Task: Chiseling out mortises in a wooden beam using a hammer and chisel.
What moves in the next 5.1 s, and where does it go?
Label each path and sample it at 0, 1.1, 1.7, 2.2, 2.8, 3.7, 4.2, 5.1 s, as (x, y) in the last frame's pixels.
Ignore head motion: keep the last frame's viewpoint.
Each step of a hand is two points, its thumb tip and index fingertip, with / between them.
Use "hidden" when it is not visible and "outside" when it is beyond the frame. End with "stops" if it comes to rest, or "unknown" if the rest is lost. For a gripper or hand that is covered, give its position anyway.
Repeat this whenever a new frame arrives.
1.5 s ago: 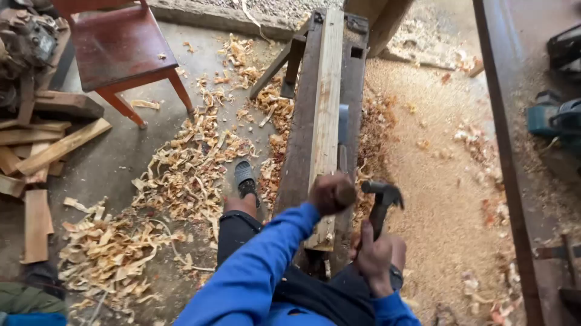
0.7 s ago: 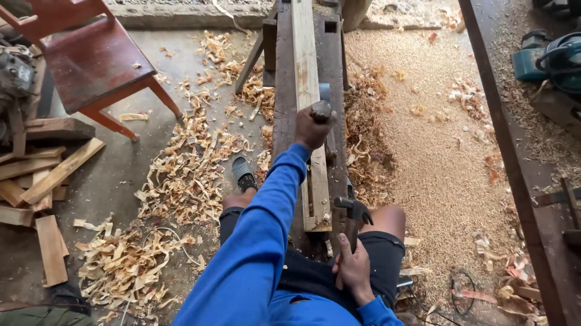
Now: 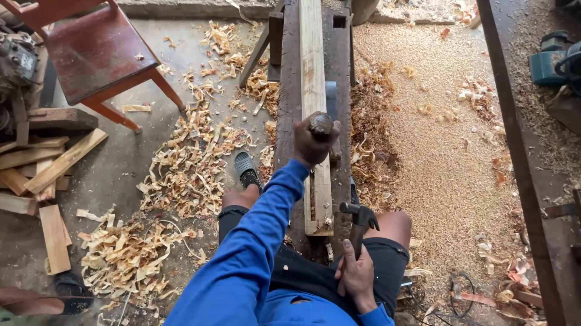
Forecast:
claw hammer: (355, 239) (404, 21) (382, 207) (391, 227) (370, 222) (408, 179) (348, 150) (369, 247)
narrow wooden-handled chisel: (315, 141) (306, 128) (313, 203) (303, 158) (307, 152) (309, 148) (310, 154) (316, 175)
left hand: (339, 123)/(330, 127) (322, 110)/(318, 112) (326, 173)/(321, 176) (324, 135)/(314, 140) (332, 136)/(323, 139) (329, 135)/(322, 133) (331, 145)/(324, 135) (329, 124)/(323, 125)
right hand: (347, 241)/(342, 251) (371, 49)/(373, 53) (371, 216)/(367, 233) (382, 235)/(374, 245) (363, 232)/(354, 235) (403, 196)/(391, 195) (342, 167)/(354, 166) (359, 259)/(354, 252)

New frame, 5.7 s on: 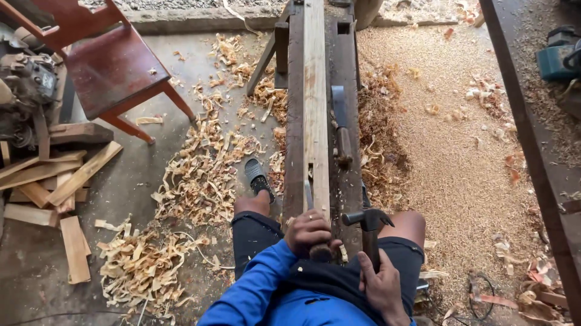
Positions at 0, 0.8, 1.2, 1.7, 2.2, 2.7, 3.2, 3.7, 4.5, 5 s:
claw hammer: (370, 243) (342, 257) (353, 320) (336, 285) (343, 320) (338, 259) (342, 277) (354, 320) (379, 244) (389, 230)
narrow wooden-handled chisel: (314, 225) (313, 210) (314, 216) (313, 228) (314, 223) (313, 222) (315, 220) (315, 218) (315, 183) (316, 138)
left hand: (336, 238)/(327, 237) (328, 228)/(326, 225) (338, 227)/(330, 229) (335, 241)/(327, 243) (333, 243)/(330, 240) (332, 242)/(329, 240) (332, 237)/(327, 238) (326, 232)/(326, 227) (331, 175)/(328, 171) (336, 142)/(333, 134)
right hand: (360, 253)/(361, 263) (344, 271)/(354, 262) (345, 314)/(351, 305) (342, 300)/(349, 281) (350, 305)/(353, 296) (348, 273)/(356, 258) (344, 296)/(349, 275) (350, 299)/(360, 292) (365, 246)/(374, 245) (375, 230)/(378, 236)

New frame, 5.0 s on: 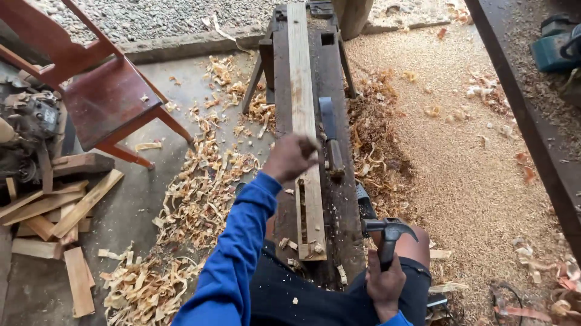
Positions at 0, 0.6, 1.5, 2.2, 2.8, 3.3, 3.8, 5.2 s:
claw hammer: (386, 250) (383, 248) (372, 244) (330, 182) (341, 197) (376, 247) (386, 260) (360, 215)
narrow wooden-handled chisel: (300, 158) (286, 160) (294, 157) (294, 175) (297, 204) (291, 152) (283, 152) (302, 212)
left hand: (321, 162)/(318, 153) (302, 134)/(296, 143) (316, 139)/(309, 145) (314, 160)/(310, 161) (316, 192)/(307, 192) (305, 129)/(302, 134) (301, 123)/(295, 130) (320, 195)/(313, 198)
right hand: (371, 250)/(375, 256) (367, 249)/(372, 256) (356, 248)/(365, 252) (325, 198)/(332, 176) (336, 213)/(347, 204) (366, 254)/(366, 266) (377, 268)/(375, 277) (350, 226)/(353, 229)

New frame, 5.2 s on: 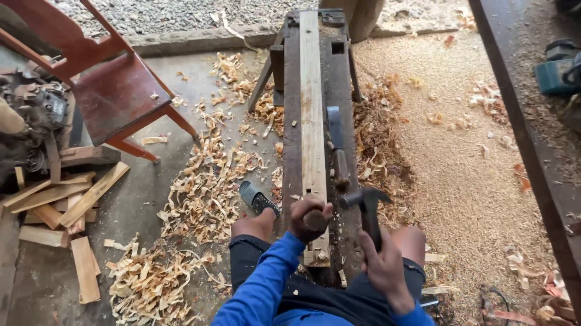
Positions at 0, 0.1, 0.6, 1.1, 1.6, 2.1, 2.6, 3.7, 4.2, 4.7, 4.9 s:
claw hammer: (370, 224) (377, 244) (402, 255) (399, 253) (391, 251) (399, 203) (447, 185) (395, 256) (404, 257) (398, 246) (394, 216)
narrow wooden-handled chisel: (312, 218) (311, 201) (305, 147) (310, 151) (317, 155) (319, 156) (320, 162) (303, 143) (313, 140) (317, 160) (317, 163)
left hand: (331, 202)/(324, 205) (328, 184)/(321, 186) (317, 128)/(302, 130) (328, 134)/(321, 130) (340, 140)/(334, 134) (339, 145)/(334, 140) (340, 149)/(333, 143) (316, 118)/(304, 122) (332, 121)/(323, 127) (338, 146)/(329, 144) (339, 149)/(332, 146)
right hand: (360, 235)/(362, 237) (368, 253)/(368, 259) (401, 260)/(390, 268) (400, 254)/(389, 263) (390, 251)/(381, 261) (396, 208)/(385, 212) (431, 193)/(417, 181) (390, 256)/(387, 271) (406, 256)/(395, 264) (397, 246)/(388, 253) (389, 220)/(381, 225)

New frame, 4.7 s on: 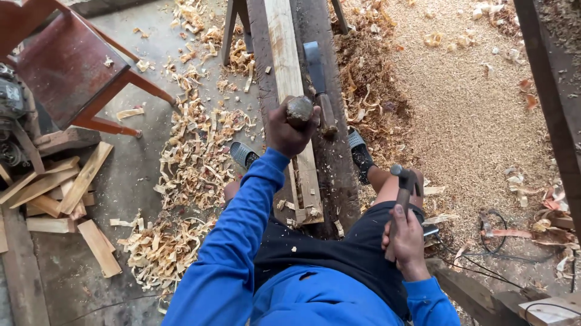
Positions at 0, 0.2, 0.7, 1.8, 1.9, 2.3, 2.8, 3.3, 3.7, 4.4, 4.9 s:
claw hammer: (400, 206) (392, 179) (328, 131) (414, 214) (416, 206) (421, 202) (413, 208) (410, 208) stops
narrow wooden-handled chisel: (296, 129) (298, 131) (292, 124) (289, 102) (291, 95) (265, 122) (290, 214) (272, 131) (289, 123) (296, 111) (278, 136)
left hand: (318, 110)/(308, 107) (320, 112)/(312, 109) (312, 114)/(303, 106) (303, 71)/(293, 72) (303, 68)/(290, 70) (278, 91)/(277, 96) (300, 236)/(302, 219) (274, 119)/(255, 98) (294, 102)/(280, 96) (301, 89)/(289, 89) (290, 106)/(290, 111)
right hand: (399, 206)/(390, 214) (386, 186)/(379, 189) (322, 149)/(338, 141) (415, 213)/(402, 220) (418, 208)/(403, 214) (423, 206)/(406, 212) (419, 207)/(402, 215) stops

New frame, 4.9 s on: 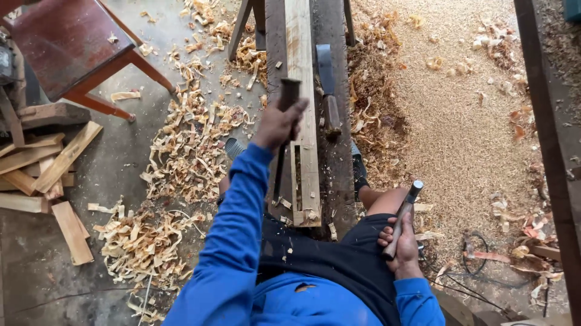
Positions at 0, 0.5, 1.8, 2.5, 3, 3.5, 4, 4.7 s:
claw hammer: (404, 214) (405, 215) (405, 211) (396, 204) (392, 201) (394, 201) (392, 199) (378, 208)
narrow wooden-handled chisel: (283, 133) (281, 164) (330, 201) (335, 197) stops
wide wooden-handled chisel: (329, 92) (329, 92) (329, 92) (329, 92) (329, 92) (340, 83) (264, 137) (283, 147)
left hand: (306, 102)/(302, 108) (308, 157)/(295, 146) (335, 235)/(351, 223) unknown
right hand: (410, 214)/(392, 220) (412, 217)/(393, 223) (413, 208)/(394, 216) (400, 204)/(385, 212) (397, 204)/(382, 212) (398, 202)/(382, 208) (396, 201)/(381, 207) (379, 212)/(367, 215)

